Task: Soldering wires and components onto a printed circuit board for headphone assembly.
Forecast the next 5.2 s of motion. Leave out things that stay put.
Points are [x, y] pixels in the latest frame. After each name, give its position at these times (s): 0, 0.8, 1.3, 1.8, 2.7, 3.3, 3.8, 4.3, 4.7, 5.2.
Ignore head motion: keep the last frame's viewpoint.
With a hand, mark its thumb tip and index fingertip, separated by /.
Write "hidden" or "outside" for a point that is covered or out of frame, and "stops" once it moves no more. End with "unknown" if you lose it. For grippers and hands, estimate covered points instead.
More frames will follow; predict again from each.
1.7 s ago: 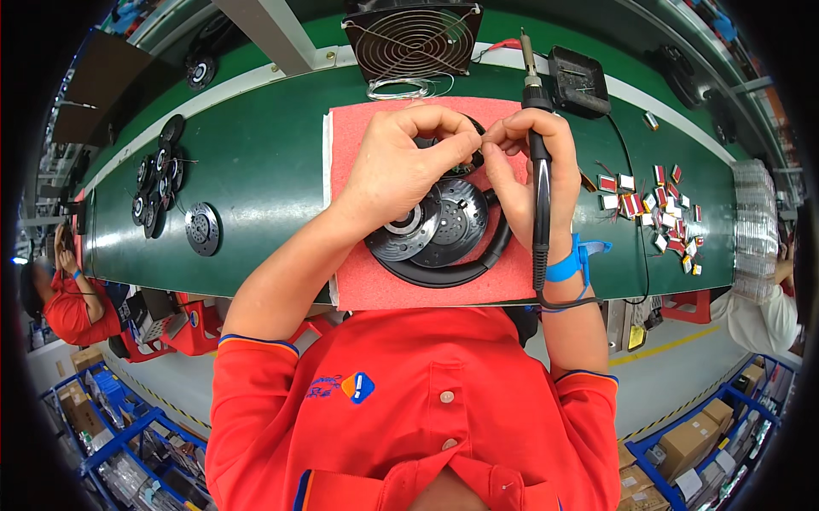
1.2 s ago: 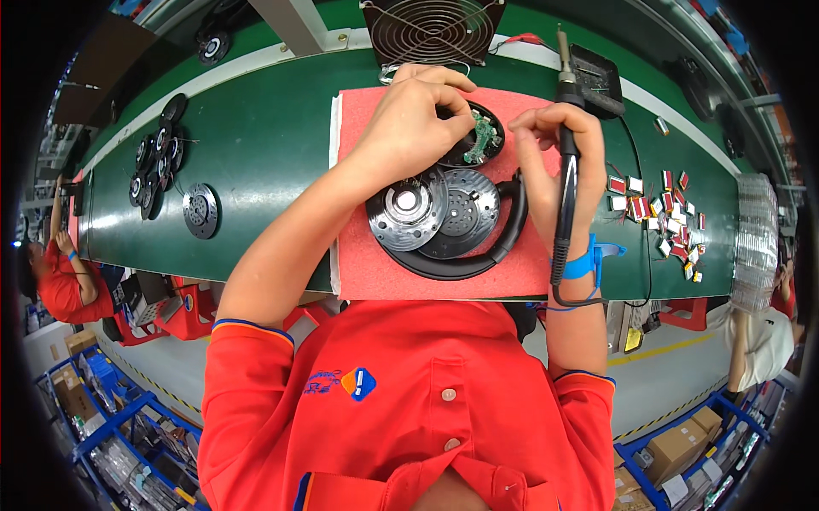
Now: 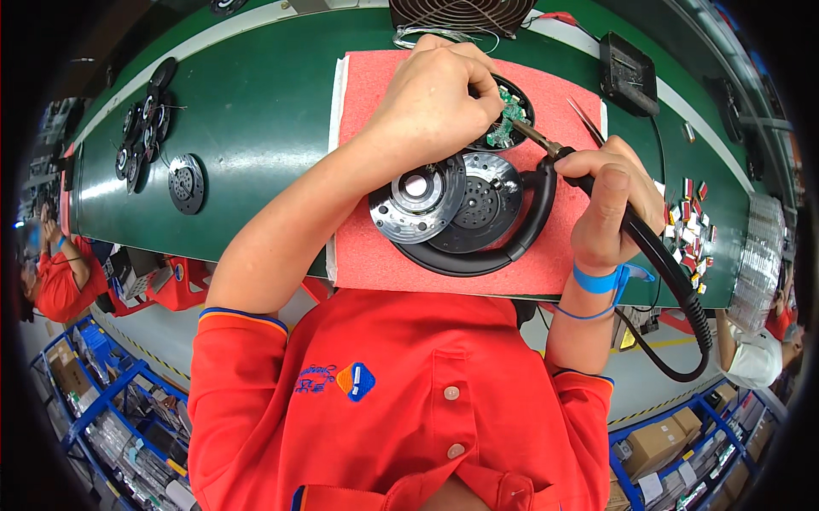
right hand: [609, 167]/[573, 166] [607, 158]/[568, 165] [611, 161]/[573, 164] [599, 151]/[566, 159] [624, 167]/[579, 165] [587, 151]/[566, 161] [582, 149]/[564, 159] [619, 165]/[578, 166] [611, 166]/[573, 171] [601, 167]/[566, 170]

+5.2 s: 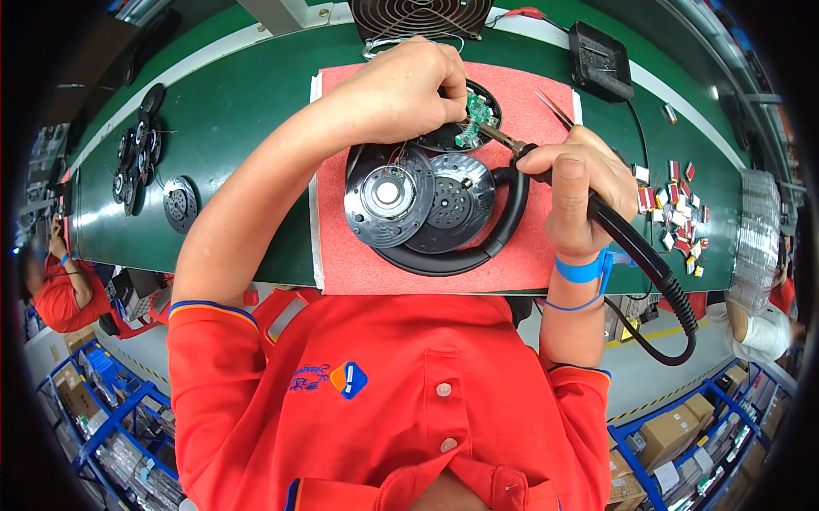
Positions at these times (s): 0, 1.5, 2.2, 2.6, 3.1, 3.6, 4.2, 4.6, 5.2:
black soldering iron: [553, 172] [549, 171] [549, 172] [549, 173] [553, 173] [555, 173] [542, 250] [521, 250] [683, 69]
black headphones with open earcup: [436, 185] [442, 185] [442, 186] [443, 186] [449, 184] [452, 183] [475, 178] [446, 171] [612, 24]
left hand: [455, 113]/[446, 108] [446, 102]/[455, 101] [449, 103]/[453, 100] [450, 103]/[453, 102] [454, 108]/[441, 107] [457, 111]/[445, 109] [468, 119]/[466, 122] [422, 114]/[426, 105] [391, 129]/[397, 119]
right hand: [563, 153]/[535, 162] [561, 150]/[534, 159] [566, 152]/[536, 160] [560, 151]/[534, 161] [566, 152]/[541, 163] [577, 156]/[546, 164] [487, 279]/[521, 264] [501, 270]/[498, 266] [656, 85]/[674, 75]

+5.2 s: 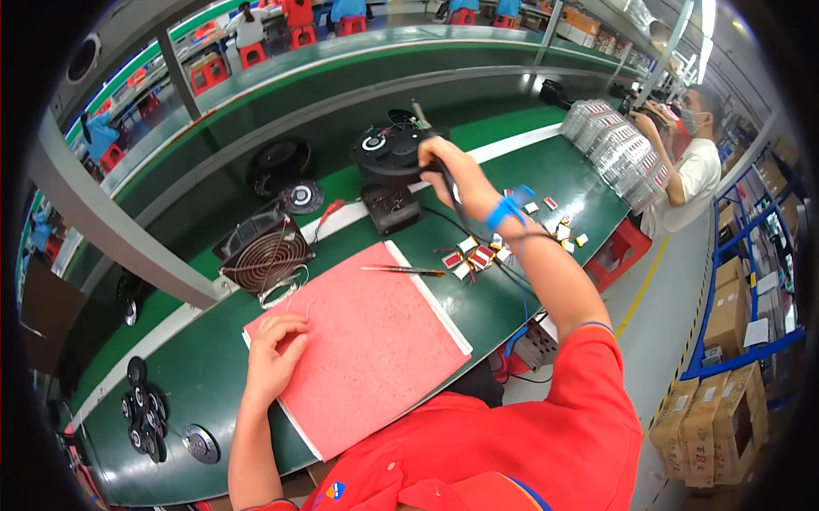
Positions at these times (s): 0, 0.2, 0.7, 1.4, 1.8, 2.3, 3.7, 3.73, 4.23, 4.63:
black soldering iron: [433, 147] [420, 137] [571, 261] [582, 209] [591, 201] [589, 206] [572, 202] [568, 198] [566, 219] [459, 245]
black headphones with open earcup: [393, 148] [393, 140] [460, 115] stops
bunch of small red and silver batteries: [514, 239] [514, 239] [514, 239] [523, 234] [507, 223] [497, 229] [484, 247] [483, 248] stops
left hand: [304, 341]/[304, 333] [307, 344]/[306, 337] [299, 340]/[299, 334] [560, 297]/[561, 284] [561, 263]/[565, 265] [558, 244]/[556, 226] [510, 227]/[511, 222] [507, 231]/[508, 225] [395, 311]/[397, 300] [316, 354]/[314, 341]
right hand: [429, 176]/[428, 161] [415, 145]/[413, 133] [547, 260]/[557, 246] [566, 217]/[574, 210] [577, 211]/[583, 203] [574, 212]/[579, 207] [561, 196]/[563, 196] [559, 196]/[561, 196] [558, 222]/[553, 203] [452, 261]/[447, 252]

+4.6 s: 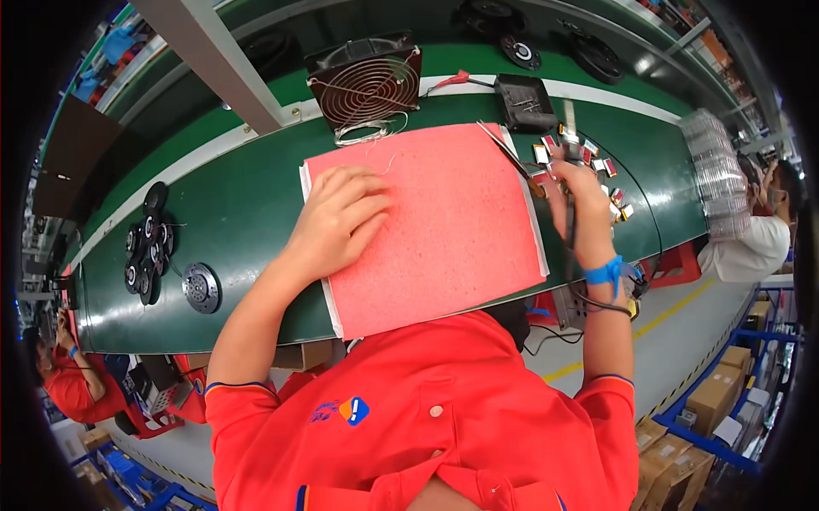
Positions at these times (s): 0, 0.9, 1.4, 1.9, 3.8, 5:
black soldering iron: [572, 170] [546, 125] [631, 206] [594, 192] [525, 210] [516, 198]
black headphones with open earcup: hidden hidden hidden hidden [134, 166] [417, 241]
left hand: [379, 219]/[384, 204] [366, 224]/[375, 209] [361, 223]/[369, 209] [360, 224]/[367, 210] [121, 194]/[119, 192] [406, 184]/[394, 181]
right hand: [557, 182]/[559, 170] [536, 139]/[543, 127] [617, 204]/[628, 197] [575, 196]/[584, 189] [513, 215]/[503, 203] [504, 208]/[497, 199]

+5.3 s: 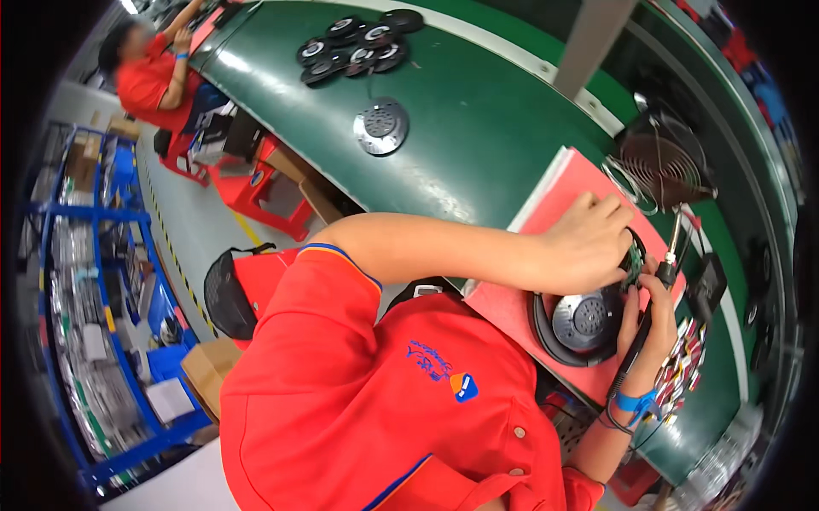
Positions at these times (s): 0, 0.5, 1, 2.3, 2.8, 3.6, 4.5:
black soldering iron: [660, 291] [648, 293] [631, 307] [674, 301] [673, 293] [670, 290] [697, 343]
black headphones with open earcup: [586, 304] [587, 293] [588, 286] [591, 297] [591, 297] [591, 297] [580, 297]
round black speaker disc: hidden hidden hidden [563, 316] [593, 319] [593, 320] [578, 322]
left hand: [617, 275]/[614, 248] [482, 100]/[494, 88] [398, 27]/[404, 25] [627, 304]/[615, 308] [632, 271]/[634, 270] [632, 269]/[631, 267] [614, 255]/[612, 249]
right hand: [639, 291]/[645, 276] [630, 291]/[632, 282] [615, 311]/[621, 296] [631, 301]/[663, 297] [638, 283]/[661, 277] [632, 283]/[657, 277] [691, 391]/[698, 329]

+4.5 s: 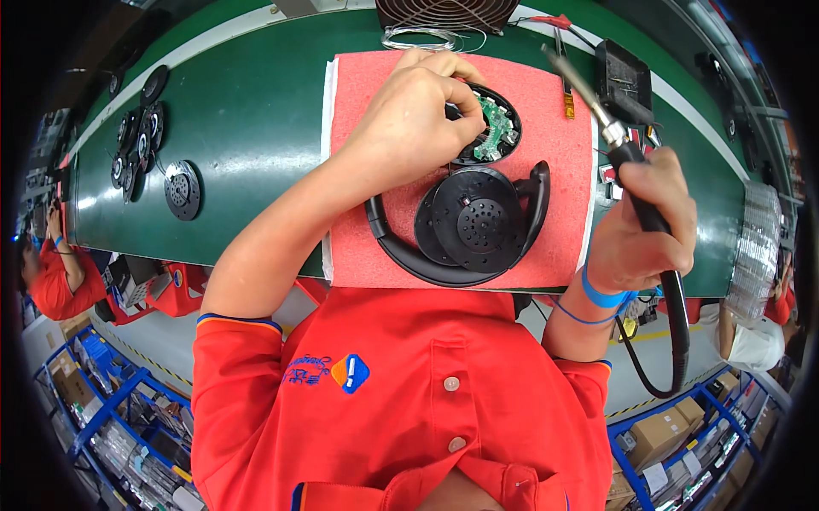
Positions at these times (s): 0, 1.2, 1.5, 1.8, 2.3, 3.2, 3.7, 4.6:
black soldering iron: [637, 181] [572, 186] [570, 186] [583, 189] [589, 190] [592, 184] [567, 120] [556, 120]
right hand: [662, 268]/[632, 155] [586, 165]/[558, 172] [585, 165]/[557, 172] [608, 175]/[569, 177] [602, 166]/[575, 177] [622, 174]/[581, 167] [524, 126]/[541, 102] [511, 129]/[528, 103]

